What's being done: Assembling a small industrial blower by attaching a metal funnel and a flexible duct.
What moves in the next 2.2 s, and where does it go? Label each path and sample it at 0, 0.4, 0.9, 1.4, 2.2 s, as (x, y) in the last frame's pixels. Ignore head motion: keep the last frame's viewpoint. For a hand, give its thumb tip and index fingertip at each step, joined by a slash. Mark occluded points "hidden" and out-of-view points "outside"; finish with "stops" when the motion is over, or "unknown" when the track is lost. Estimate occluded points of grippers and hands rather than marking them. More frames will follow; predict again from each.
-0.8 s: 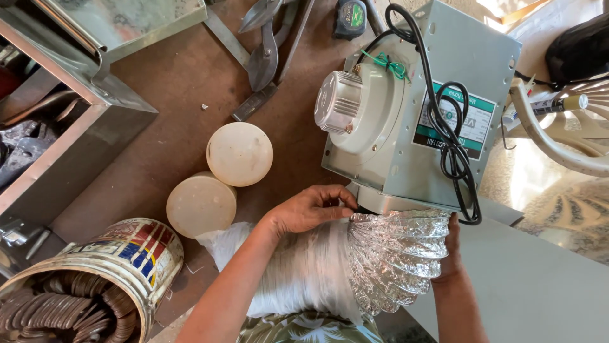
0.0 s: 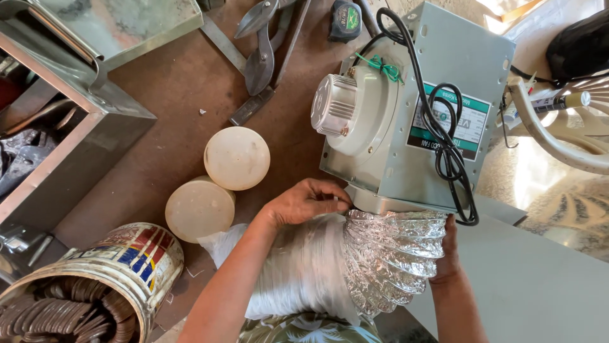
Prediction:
flexible silver foil duct with plastic wrap: (354, 262) (352, 261) (353, 262) (358, 260) (347, 249)
left hand: (342, 211)/(348, 208) (346, 209)/(350, 210) (348, 211)/(350, 210) (354, 197)/(352, 196) (338, 201)/(346, 193)
right hand: (452, 215)/(413, 210) (451, 213)/(414, 204) (452, 215)/(413, 206) (457, 207)/(417, 194) (429, 203)/(400, 194)

